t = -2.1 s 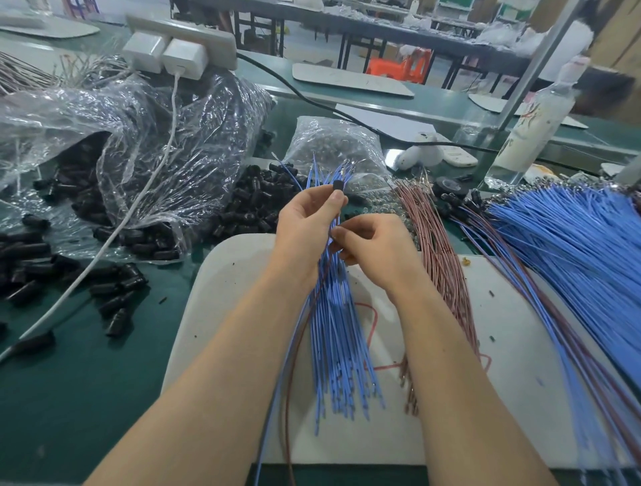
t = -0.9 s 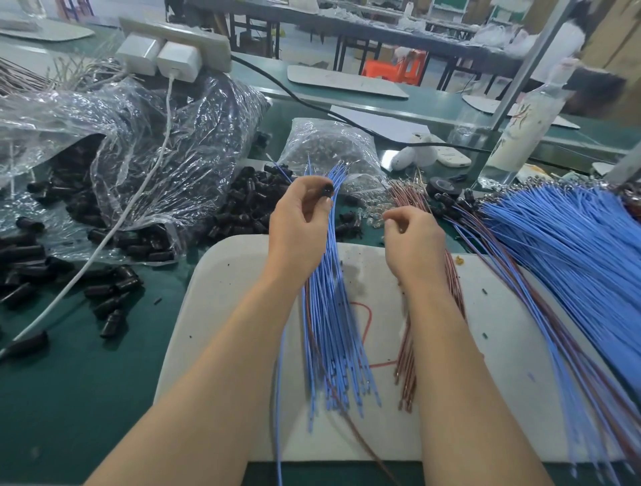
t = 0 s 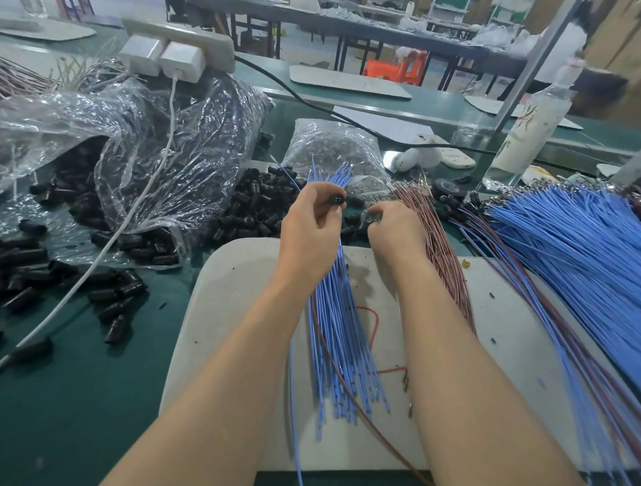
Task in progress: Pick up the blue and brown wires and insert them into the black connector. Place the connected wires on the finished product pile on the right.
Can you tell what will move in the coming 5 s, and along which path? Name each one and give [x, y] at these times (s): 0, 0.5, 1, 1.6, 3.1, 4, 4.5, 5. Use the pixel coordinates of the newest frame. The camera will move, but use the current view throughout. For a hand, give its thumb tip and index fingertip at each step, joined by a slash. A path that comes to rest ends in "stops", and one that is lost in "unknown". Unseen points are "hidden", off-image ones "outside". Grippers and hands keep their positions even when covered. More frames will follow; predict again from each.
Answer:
black connector with blue and brown wires: [338, 199] [339, 201] [347, 206] [334, 212] [339, 216] [355, 221] [364, 175] [481, 98]
left hand: [333, 209]/[345, 194] [336, 210]/[347, 195] [342, 212]/[354, 199] [333, 219]/[337, 221] [336, 218]/[344, 207] [350, 225]/[353, 219] [368, 182]/[365, 175] [514, 108]/[515, 118]
right hand: [383, 222]/[370, 207] [387, 206]/[382, 208] [361, 207]/[356, 197] [338, 206]/[342, 201] [365, 207]/[358, 202] [367, 213]/[362, 211] [369, 185]/[344, 182] [567, 228]/[560, 233]

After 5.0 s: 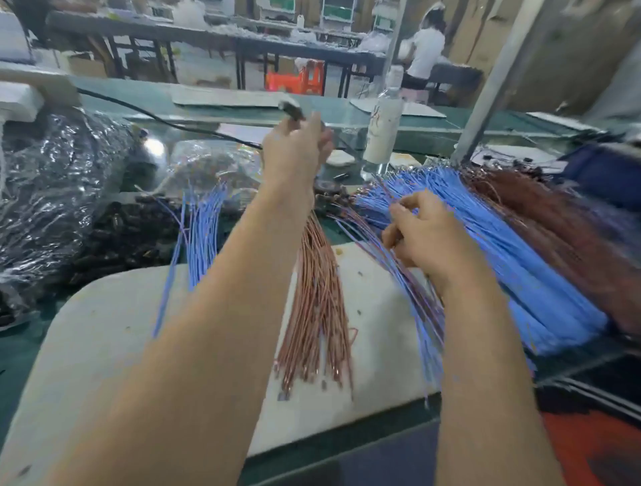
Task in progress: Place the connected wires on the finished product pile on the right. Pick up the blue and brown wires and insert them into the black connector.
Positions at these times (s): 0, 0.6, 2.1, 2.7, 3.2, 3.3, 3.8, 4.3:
black connector with blue and brown wires: [291, 110] [346, 212] hidden hidden hidden hidden hidden hidden
black connector: hidden hidden hidden [150, 207] [196, 224] [202, 227] [219, 236] [221, 237]
blue wire: hidden hidden hidden hidden [256, 282] [252, 285] [244, 286] [252, 298]
left hand: [321, 115]/[324, 123] [338, 198]/[342, 193] [139, 209]/[143, 207] [142, 209]/[149, 204] [201, 232]/[197, 220] [204, 237]/[205, 223] [216, 242]/[223, 229] [215, 241]/[221, 233]
right hand: [389, 206]/[385, 211] [349, 222]/[355, 210] [165, 271]/[179, 265] [191, 222]/[196, 234] [253, 219]/[230, 209] [241, 221]/[222, 218] [227, 234]/[220, 237] [229, 233]/[228, 239]

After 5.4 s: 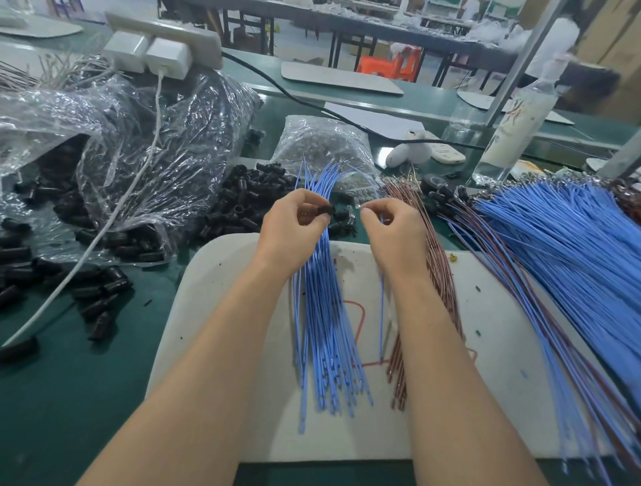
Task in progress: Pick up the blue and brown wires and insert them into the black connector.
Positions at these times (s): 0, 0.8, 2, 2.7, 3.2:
black connector: [327, 209] [327, 194] [376, 240] [321, 206] [320, 212]
blue wire: [382, 281] [386, 191] [408, 206] [422, 177] [420, 177]
left hand: [327, 215]/[330, 206] [326, 200]/[327, 192] [376, 239]/[382, 244] [323, 209]/[321, 202] [323, 216]/[328, 205]
right hand: [363, 207]/[359, 208] [394, 202]/[393, 212] [426, 184]/[422, 182] [401, 190]/[401, 186] [406, 184]/[406, 181]

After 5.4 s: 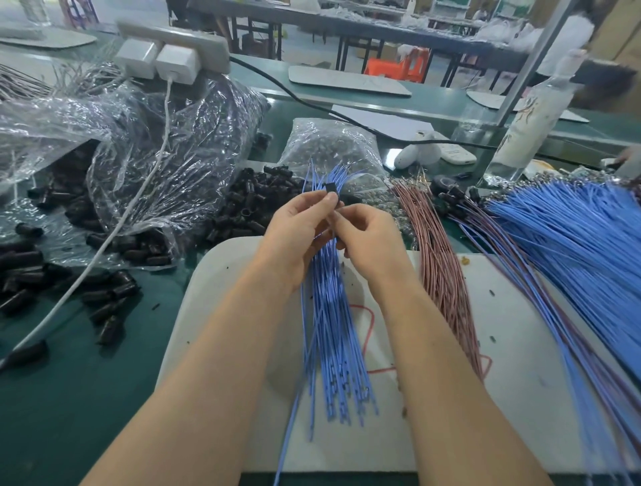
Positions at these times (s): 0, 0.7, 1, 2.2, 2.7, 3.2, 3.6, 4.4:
black connector: [330, 189] [311, 183] [307, 187] [313, 194] [323, 184] [325, 195] [349, 215] [349, 221]
blue wire: [303, 376] [315, 366] [313, 372] [305, 366] [316, 355] [318, 367] [323, 372] [298, 376]
brown wire: hidden hidden hidden [434, 299] [377, 319] [420, 203] [449, 192] [446, 176]
left hand: [336, 197]/[335, 196] [318, 191]/[320, 192] [312, 192]/[315, 194] [315, 192]/[320, 194] [328, 193]/[331, 189] [328, 202]/[327, 199] [351, 218]/[350, 218] [349, 224]/[350, 220]
right hand: [317, 217]/[300, 227] [308, 227]/[315, 240] [306, 228]/[312, 243] [441, 207]/[435, 210] [334, 231]/[332, 233] [424, 177]/[429, 163] [451, 193]/[457, 187] [413, 180]/[410, 183]

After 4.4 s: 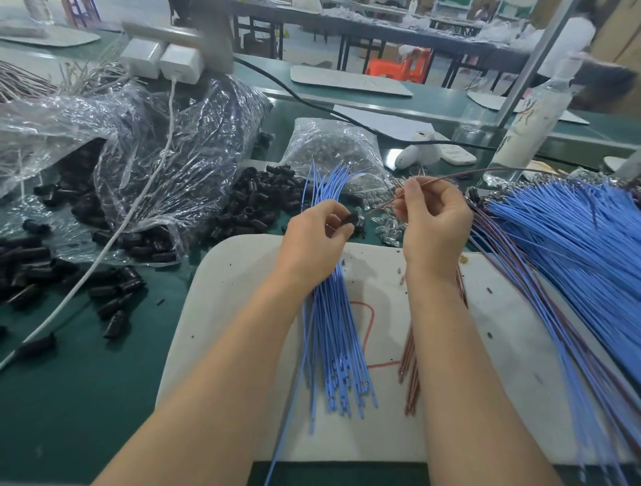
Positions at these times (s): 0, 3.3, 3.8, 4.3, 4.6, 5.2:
black connector: [350, 219] hidden [337, 189] [329, 198] [339, 204] [347, 209]
blue wire: [299, 371] [301, 336] [298, 327] [297, 324] stops
brown wire: [446, 176] [305, 356] [313, 352] [321, 359] [331, 360] [338, 359]
right hand: [413, 180]/[410, 183] [343, 210]/[340, 217] [336, 221]/[331, 224] [392, 211]/[385, 211] [395, 231]/[388, 224] [383, 192]/[377, 193]

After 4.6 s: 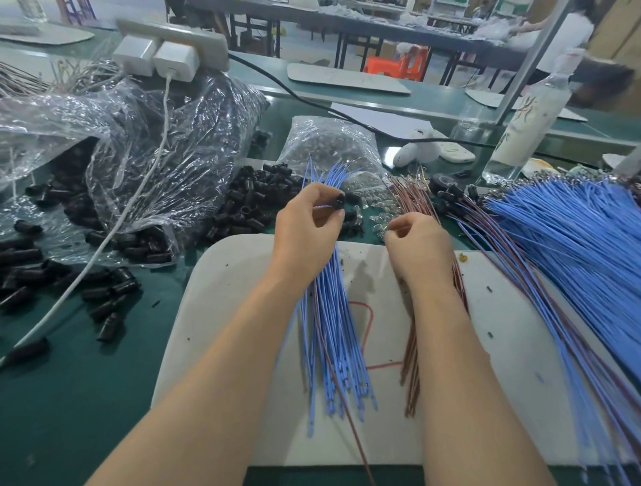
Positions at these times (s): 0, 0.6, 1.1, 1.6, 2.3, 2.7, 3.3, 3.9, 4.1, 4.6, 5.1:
black connector: [337, 202] [346, 207] [343, 199] [339, 200] [347, 215] [334, 198] [326, 210] [330, 207] [330, 205] [328, 205] [333, 209]
blue wire: [293, 319] [296, 321] [298, 324] [296, 327] [284, 344] [284, 333] [280, 353] [289, 337] [290, 333] [289, 337] [288, 343]
brown wire: [330, 361] [337, 360] [331, 366] [330, 369] [288, 376] [289, 376] [284, 382] [296, 372] [297, 373] [298, 377] [283, 384]
small metal contact: hidden [371, 200] [350, 200] [355, 206] [361, 213] hidden hidden hidden hidden hidden hidden
left hand: [337, 209]/[342, 199] [338, 216]/[349, 203] [336, 211]/[345, 198] [335, 213]/[345, 203] [343, 216]/[350, 203] [329, 206]/[339, 195] [323, 213]/[328, 213] [323, 211]/[333, 206] [323, 210]/[335, 202] [318, 205]/[331, 205] [319, 204]/[328, 210]
right hand: [394, 230]/[387, 222] [382, 190]/[375, 191] [358, 204]/[347, 193] [339, 204]/[341, 194] [369, 206]/[366, 210] [403, 202]/[383, 204] [334, 200]/[345, 205] [365, 212]/[358, 198] [362, 201]/[356, 195] [348, 198]/[342, 195] [350, 193]/[352, 202]

